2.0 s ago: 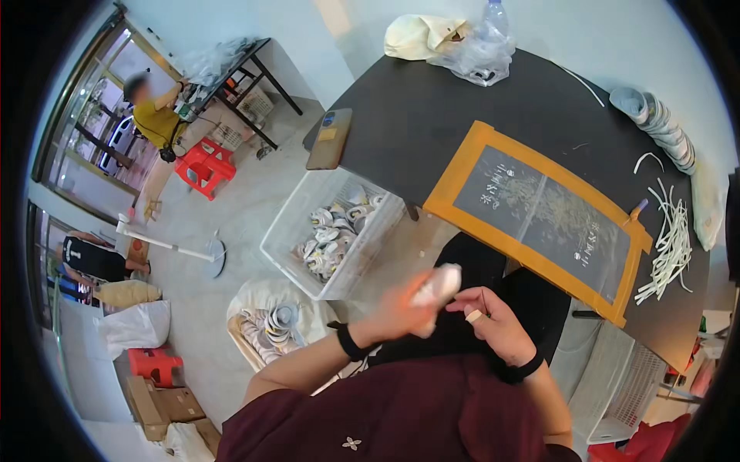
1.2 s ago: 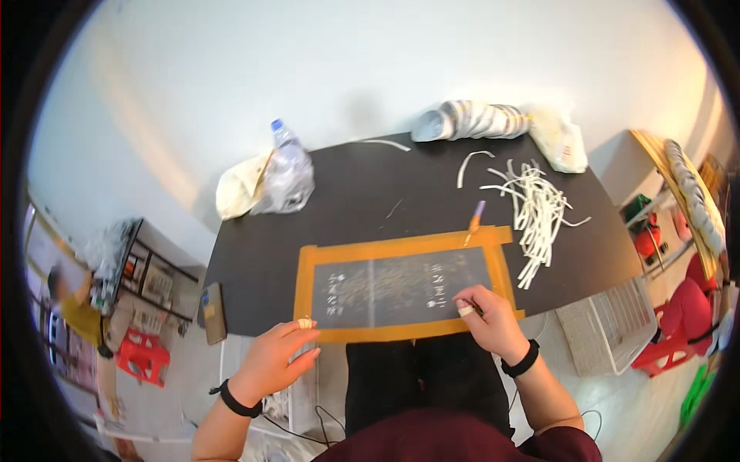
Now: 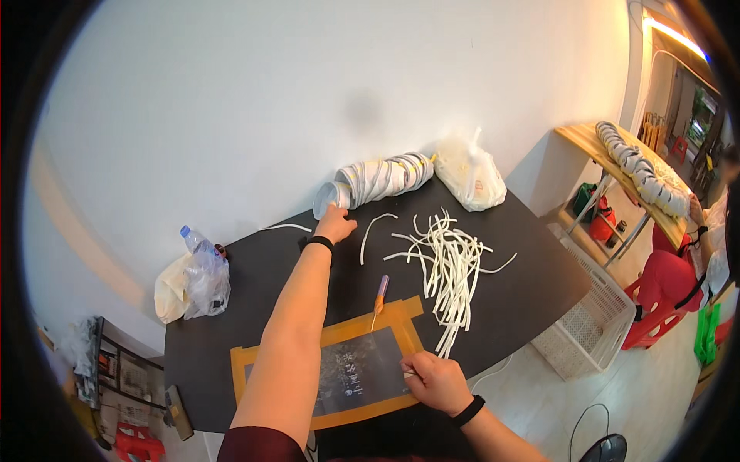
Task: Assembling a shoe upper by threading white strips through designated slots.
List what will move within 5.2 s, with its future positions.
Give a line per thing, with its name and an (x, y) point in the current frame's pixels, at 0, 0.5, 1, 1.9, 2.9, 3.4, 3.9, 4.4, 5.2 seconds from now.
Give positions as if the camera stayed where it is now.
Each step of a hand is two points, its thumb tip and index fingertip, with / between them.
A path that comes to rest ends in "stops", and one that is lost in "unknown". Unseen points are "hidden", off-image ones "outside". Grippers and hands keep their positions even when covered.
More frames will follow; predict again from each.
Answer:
white and pink shoe upper with yellow heel tab: (330, 199) (305, 254) (304, 434) (308, 444) (299, 416) (300, 411) (264, 389) (290, 386) (296, 390)
left hand: (353, 224)/(346, 216) (270, 278)/(278, 279) (278, 437)/(296, 412) (306, 449)/(311, 430) (308, 425)/(307, 416) (316, 428)/(312, 422) (257, 402)/(257, 394) (278, 401)/(277, 384) (294, 400)/(295, 392)
right hand: (407, 373)/(408, 366) (413, 367)/(415, 360) (316, 443)/(323, 388) (327, 438)/(310, 396) (335, 429)/(325, 423) (328, 428)/(328, 425) (389, 419)/(389, 413) (405, 303)/(405, 300) (371, 251)/(369, 247)

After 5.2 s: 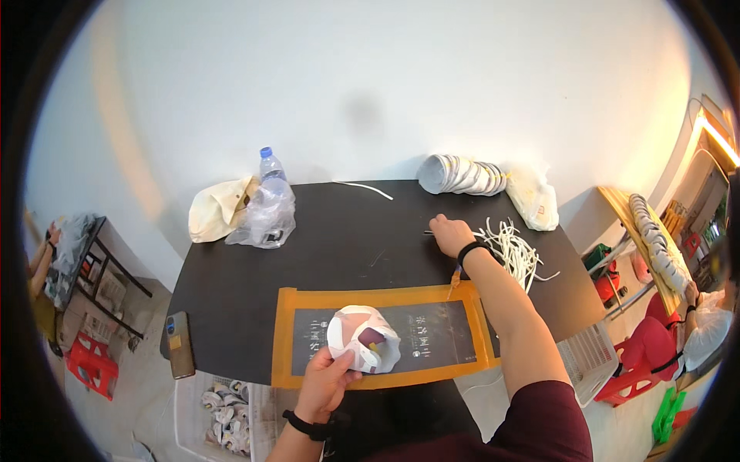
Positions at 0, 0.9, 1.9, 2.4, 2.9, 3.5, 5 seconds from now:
white and pink shoe upper with yellow heel tab: (363, 340) (378, 343) (380, 343) (375, 338) (373, 339) (369, 337) (367, 331)
white strip: hidden (397, 339) (395, 353) (406, 347) (405, 348) (409, 325) (410, 305)
left hand: (348, 352)/(350, 344) (373, 359)/(373, 345) (383, 360)/(376, 356) (373, 356)/(370, 346) (374, 358)/(366, 351) (364, 349)/(364, 341) (359, 346)/(360, 349)
right hand: (438, 233)/(437, 229) (398, 355)/(395, 350) (393, 355)/(396, 351) (400, 368)/(397, 362) (397, 367)/(392, 361) (392, 353)/(388, 348) (372, 348)/(372, 343)

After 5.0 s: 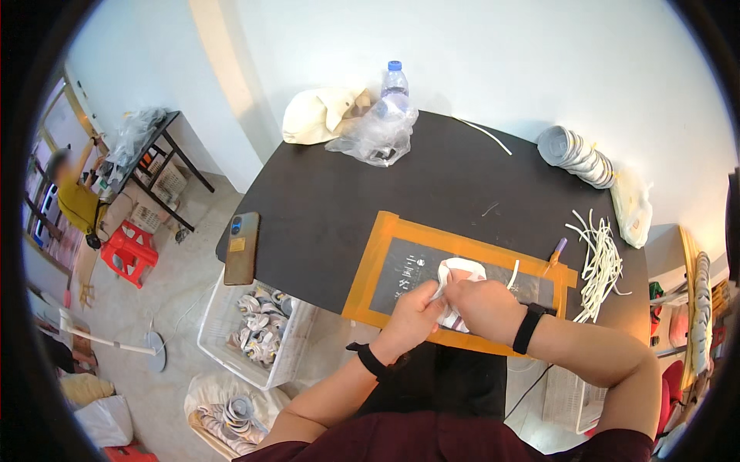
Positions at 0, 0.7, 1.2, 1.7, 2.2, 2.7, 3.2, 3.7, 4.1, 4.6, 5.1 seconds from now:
white and pink shoe upper with yellow heel tab: (458, 286) (458, 289) (459, 296) (469, 324) (467, 331) (478, 351) (476, 329) (456, 320) (440, 312) (441, 322) (434, 332)
white strip: (513, 275) (501, 262) (511, 277) (488, 309) (462, 341) (508, 316) (469, 355) (451, 366) (449, 328) (448, 335) (444, 340)
green-handled threading awl: hidden hidden hidden hidden hidden (560, 267) (541, 293) (521, 317) (506, 335) (510, 326) (501, 324)
left hand: (444, 299)/(444, 303) (444, 300)/(446, 301) (445, 302)/(450, 293) (451, 351)/(467, 348) (444, 357)/(466, 358) (443, 373)/(461, 372) (446, 343)/(453, 332) (447, 345)/(454, 334) (418, 321)/(428, 314) (417, 332)/(428, 323) (416, 347)/(425, 331)
right hand: (457, 305)/(458, 300) (455, 303)/(455, 294) (482, 315)/(483, 304) (485, 340)/(476, 325) (473, 355)/(477, 347) (533, 284)/(531, 281) (509, 353)/(497, 341) (463, 345)/(461, 324) (494, 340)/(487, 338) (495, 326)/(485, 320) (480, 328)/(479, 326)

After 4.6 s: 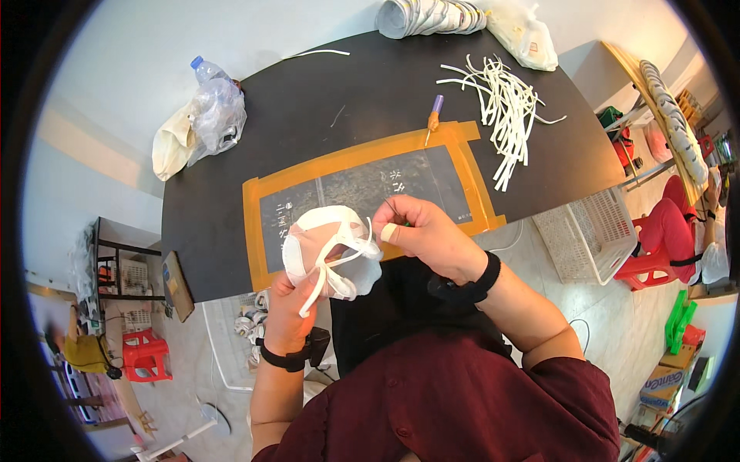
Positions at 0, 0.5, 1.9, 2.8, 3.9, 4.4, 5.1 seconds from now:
white and pink shoe upper with yellow heel tab: (331, 251) (329, 264) (333, 250) (309, 253) (292, 269) (302, 273) (305, 291)
white strip: (338, 261) (336, 268) (367, 239) (318, 267) (304, 281) (310, 286) (313, 304)
green-handled threading awl: (400, 218) (386, 222) (355, 275) (378, 233) hidden hidden hidden
left hand: (311, 273)/(319, 259) (316, 288)/(322, 268) (332, 280)/(328, 272) (296, 284)/(295, 269) (280, 292)/(279, 274) (282, 296)/(284, 276) unknown
right hand: (378, 228)/(368, 226) (363, 238)/(363, 237) (342, 290)/(350, 281) (349, 246)/(355, 241) (566, 445)/(532, 446) outside outside/(530, 457)

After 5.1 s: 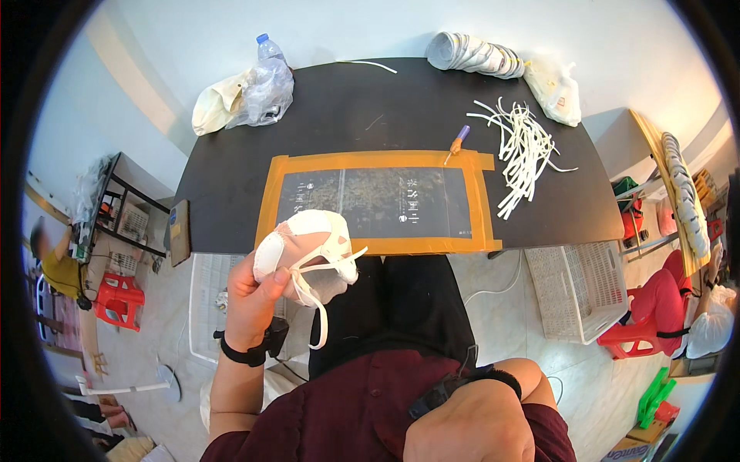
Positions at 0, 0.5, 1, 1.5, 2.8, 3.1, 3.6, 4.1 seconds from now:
white and pink shoe upper with yellow heel tab: (306, 258) (305, 270) (312, 285) (321, 288) (328, 291) (336, 244) (318, 228) (318, 245)
white strip: (309, 273) (307, 286) (313, 302) (318, 300) (342, 302) (368, 246) (377, 227) (367, 229)
green-handled threading awl: hidden (436, 247) (383, 291) (378, 295) (378, 272) hidden hidden hidden
right hand: outside (407, 255)/(409, 254) (346, 308)/(339, 256) (348, 313)/(335, 269) (345, 279)/(344, 262) (375, 232)/(363, 227) (347, 236)/(330, 237) (351, 242)/(332, 245)

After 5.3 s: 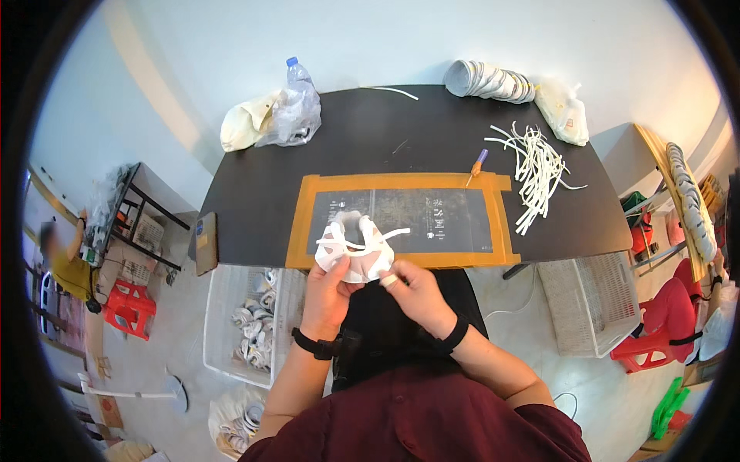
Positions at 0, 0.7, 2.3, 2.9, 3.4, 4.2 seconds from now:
white and pink shoe upper with yellow heel tab: (353, 247) (361, 252) (367, 235) (366, 235) (365, 211) (363, 217)
white strip: (361, 248) (367, 257) (373, 246) (372, 247) (386, 220) (382, 226)
green-handled threading awl: hidden (401, 262) (404, 254) (403, 256) (393, 238) (383, 242)
left hand: (344, 256)/(343, 241) (362, 267)/(360, 245) (372, 254)/(365, 229) (373, 256)/(367, 233) (374, 231)/(368, 212) (367, 239)/(363, 219)
right hand: (380, 277)/(380, 275) (384, 259)/(381, 252) (387, 254)/(385, 246) (385, 253)/(385, 246) (398, 242)/(391, 233) (391, 246)/(380, 235)

